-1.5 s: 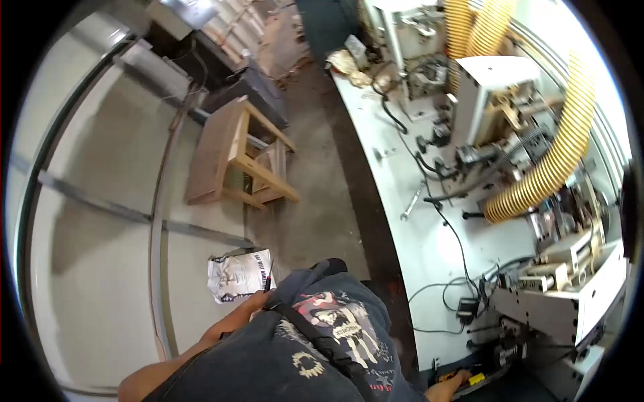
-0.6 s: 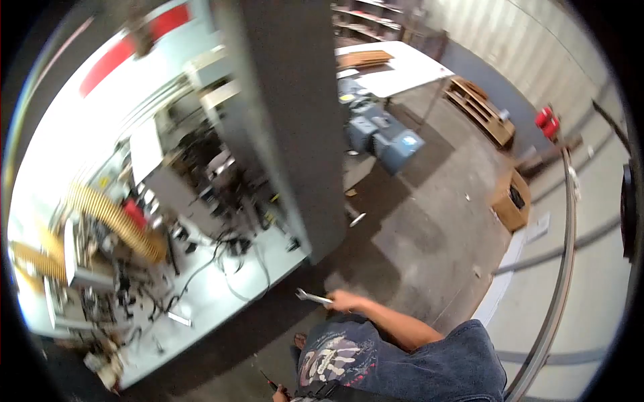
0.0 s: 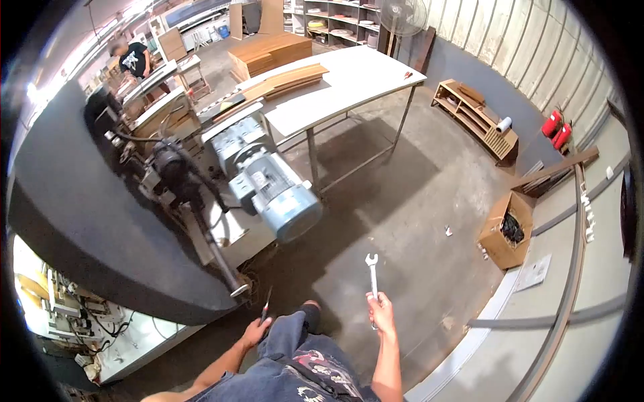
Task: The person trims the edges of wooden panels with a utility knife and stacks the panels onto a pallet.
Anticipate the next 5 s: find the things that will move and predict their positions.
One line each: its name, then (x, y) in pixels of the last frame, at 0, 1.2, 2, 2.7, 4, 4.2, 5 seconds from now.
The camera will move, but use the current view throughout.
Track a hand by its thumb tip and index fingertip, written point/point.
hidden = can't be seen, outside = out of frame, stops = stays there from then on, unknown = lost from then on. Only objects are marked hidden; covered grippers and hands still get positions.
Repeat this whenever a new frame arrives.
silver combination wrench: (373, 281) hidden hidden (447, 67) (328, 39) (313, 50) (289, 74)
red and black utility knife: (266, 311) hidden (448, 120) (446, 71) (329, 45) (312, 49) (287, 68)
stack of wood-grain panels with untrimmed edge banding: (287, 81) (294, 77) (329, 65) (359, 55) (355, 54) (355, 54) hidden
left hand: (269, 319)/(267, 327) (272, 87)/(265, 95) (318, 66)/(307, 75) (345, 57)/(342, 57) (331, 43)/(332, 45) (314, 48)/(314, 49) (288, 66)/(289, 68)
right hand: (369, 296)/(367, 297) (444, 132)/(442, 133) (448, 118)/(445, 119) (445, 70)/(445, 70) (333, 38)/(334, 40) (317, 48)/(318, 49) (293, 75)/(294, 75)

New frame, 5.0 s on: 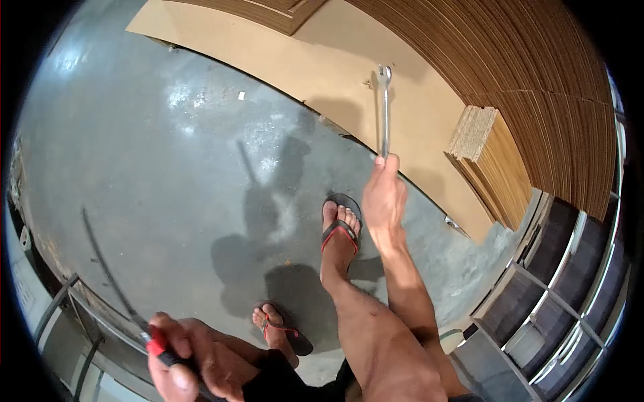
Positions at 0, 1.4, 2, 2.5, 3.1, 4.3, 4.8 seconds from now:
silver combination wrench: (384, 119) (414, 103) (402, 110) (381, 122) (314, 208) (196, 259) (197, 261)
red and black utility knife: (156, 345) (120, 332) (122, 340) (135, 319) (278, 227) (170, 283) (176, 285)
left hand: (175, 367)/(182, 344) (125, 340)/(137, 330) (126, 349)/(136, 337) (138, 324)/(150, 313) (326, 232)/(302, 210) (216, 267)/(189, 272) (214, 270)/(191, 275)
right hand: (377, 162)/(381, 165) (408, 157)/(401, 164) (405, 156)/(398, 167) (387, 160)/(387, 165) (361, 219)/(357, 214) (340, 114)/(367, 88) (354, 38)/(376, 25)

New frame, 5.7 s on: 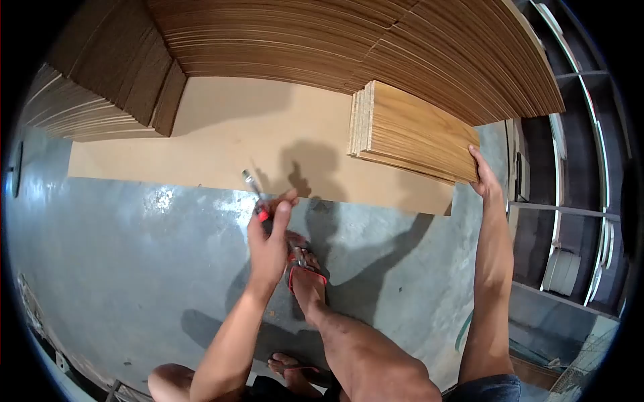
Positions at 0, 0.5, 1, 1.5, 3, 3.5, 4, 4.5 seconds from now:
silver combination wrench: (272, 214) (327, 248) (270, 168) (219, 163) (207, 111) (239, 78) hidden hidden
red and black utility knife: (263, 213) (315, 245) (251, 166) (198, 166) (222, 118) (251, 108) hidden hidden
small stack of wood-grain panels: (416, 132) (411, 135) (278, 88) (273, 90) (267, 91) (256, 82) (293, 86) (293, 86)
left hand: (282, 200)/(289, 197) (336, 230)/(335, 239) (270, 138)/(277, 154) (220, 134)/(224, 145) (242, 116)/(218, 115) (254, 127)/(221, 109) unknown
right hand: (470, 144)/(461, 147) (475, 156)/(467, 157) (390, 94)/(390, 103) (429, 150)/(385, 162) (391, 111)/(377, 118) (391, 110)/(375, 121) outside/(474, 390) unknown

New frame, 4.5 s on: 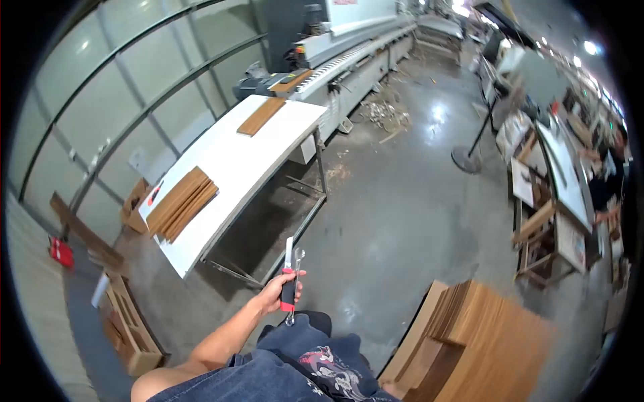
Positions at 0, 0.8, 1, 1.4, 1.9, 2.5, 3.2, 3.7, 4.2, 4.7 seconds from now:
silver combination wrench: (296, 284) (293, 156) (284, 121) (274, 70) (275, 80) hidden hidden hidden hidden hidden
red and black utility knife: (289, 276) (285, 159) (273, 139) (253, 131) (273, 122) (261, 114) (251, 158) (273, 191) (270, 172) (261, 141)
stack of wood-grain panels with untrimmed edge banding: (182, 204) (182, 204) (182, 204) (182, 204) (182, 204) (182, 204) (196, 192) (215, 189) (247, 181) (244, 143)
left hand: (293, 274)/(304, 273) (285, 150)/(292, 151) (272, 130)/(277, 132) (255, 125)/(255, 130) (274, 118)/(274, 125) (261, 117)/(254, 111) (178, 189)/(175, 191) (202, 186)/(202, 197) (244, 185)/(245, 192) (254, 144)/(236, 151)
right hand: (386, 374)/(382, 377) (305, 167)/(305, 169) (297, 122)/(299, 126) (282, 67)/(281, 66) (282, 74)/(281, 74) (260, 110)/(259, 118) (243, 160)/(242, 163) (263, 186)/(266, 187) (260, 169)/(263, 171) (251, 137)/(256, 141)

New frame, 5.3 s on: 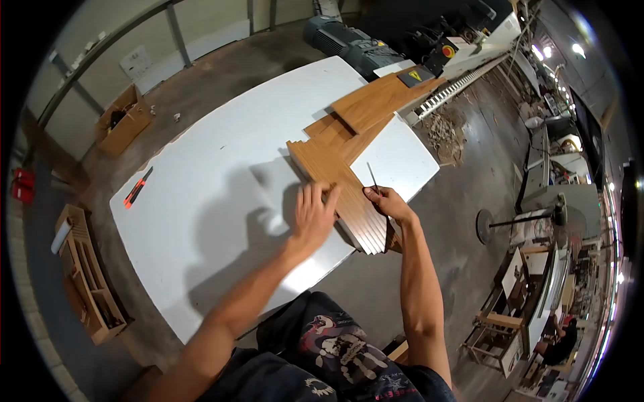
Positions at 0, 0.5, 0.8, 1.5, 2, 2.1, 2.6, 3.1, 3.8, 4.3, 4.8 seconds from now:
red and black utility knife: (378, 192) (432, 241) (405, 333) (372, 285) (391, 312) (373, 322) (284, 269) (284, 269) (284, 269) (284, 269) (288, 285)
stack of wood-grain panels with untrimmed edge banding: (339, 196) (338, 207) (336, 232) stops
left hand: (334, 215)/(340, 185) (340, 223)/(365, 196) (335, 249)/(361, 220) (287, 223)/(290, 191) (279, 221)/(290, 206) (283, 224)/(293, 206) (280, 225)/(290, 203) (281, 223)/(289, 205) (294, 226)/(296, 207) (288, 217)/(271, 163) (358, 283)/(393, 246)
right hand: (364, 190)/(364, 198) (436, 211)/(430, 217) (405, 329)/(412, 306) (366, 290)/(396, 262) (389, 305)/(410, 289) (367, 312)/(379, 296) (373, 292)/(404, 285) (362, 287)/(386, 263) (361, 287)/(380, 264) (365, 312)/(386, 297) (291, 296)/(299, 288)

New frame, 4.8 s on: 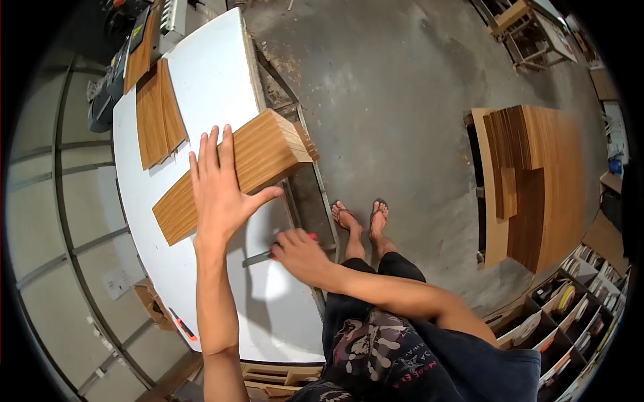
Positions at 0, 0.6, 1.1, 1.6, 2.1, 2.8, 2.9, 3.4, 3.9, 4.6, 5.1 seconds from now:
red and black utility knife: (279, 251) (327, 174) (325, 180) (369, 189) (339, 246) (332, 249) (333, 248) (376, 206) (314, 191) (312, 193) (305, 181)
stack of wood-grain panels with untrimmed edge banding: (235, 173) (236, 172) (237, 171) (249, 195) (247, 244) (236, 253) (235, 253) (247, 267) (271, 233) stops
left hand: (278, 189)/(227, 126) (272, 184)/(236, 127) (272, 183)/(235, 128) (280, 211)/(244, 160) (285, 261)/(245, 215) (209, 297)/(195, 282) (209, 296)/(196, 283) (269, 305)/(191, 269) (287, 252)/(251, 210) stops
right hand: (285, 260)/(281, 247) (324, 182)/(322, 159) (320, 184)/(320, 159) (353, 187)/(349, 174) (326, 254)/(322, 216) (316, 263)/(312, 224) (316, 262)/(312, 223) (366, 205)/(365, 199) (319, 183)/(302, 190) (313, 185)/(299, 188) (310, 182)/(307, 173)

